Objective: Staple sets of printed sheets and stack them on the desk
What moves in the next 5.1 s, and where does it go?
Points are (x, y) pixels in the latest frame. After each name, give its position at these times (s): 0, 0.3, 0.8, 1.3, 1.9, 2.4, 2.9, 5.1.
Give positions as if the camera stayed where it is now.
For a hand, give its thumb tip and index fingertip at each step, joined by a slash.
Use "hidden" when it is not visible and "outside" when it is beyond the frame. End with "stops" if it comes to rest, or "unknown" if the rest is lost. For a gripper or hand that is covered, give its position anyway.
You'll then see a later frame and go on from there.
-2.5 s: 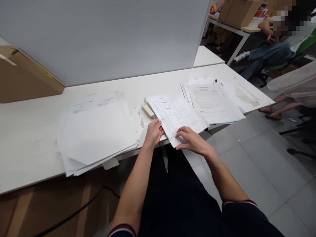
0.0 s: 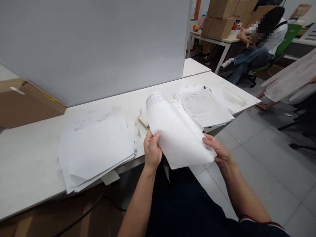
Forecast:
white sheets with table header: (178, 133) (177, 122) (175, 128) (181, 141) (166, 103) (161, 111) (157, 109) (182, 141)
left hand: (158, 131)/(159, 127) (163, 139)/(163, 143) (169, 144)/(171, 152) (165, 148)/(165, 156) (136, 121)/(139, 125) (135, 120)/(134, 114) (133, 121)/(135, 118) (138, 145)/(142, 136)
right hand: (202, 136)/(192, 134) (197, 124)/(196, 122) (194, 129)/(196, 122) (196, 139)/(194, 141) (185, 120)/(184, 117) (175, 111)/(174, 109) (173, 115)/(172, 114) (193, 135)/(192, 137)

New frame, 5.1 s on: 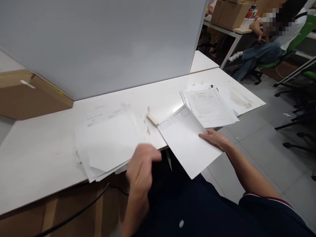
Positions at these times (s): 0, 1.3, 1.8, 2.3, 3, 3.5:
white sheets with table header: (189, 140) (197, 113) (117, 134) (115, 141) stops
printed text form sheet: (208, 107) (208, 107) (208, 107) (208, 107) (208, 108) (186, 119)
left hand: (153, 144)/(157, 137) (156, 135)/(160, 128) unknown
right hand: (199, 136)/(198, 137) (208, 119)/(206, 118) (134, 127)/(131, 127) (137, 126)/(139, 120) (200, 127)/(199, 123) (184, 140)/(178, 139)

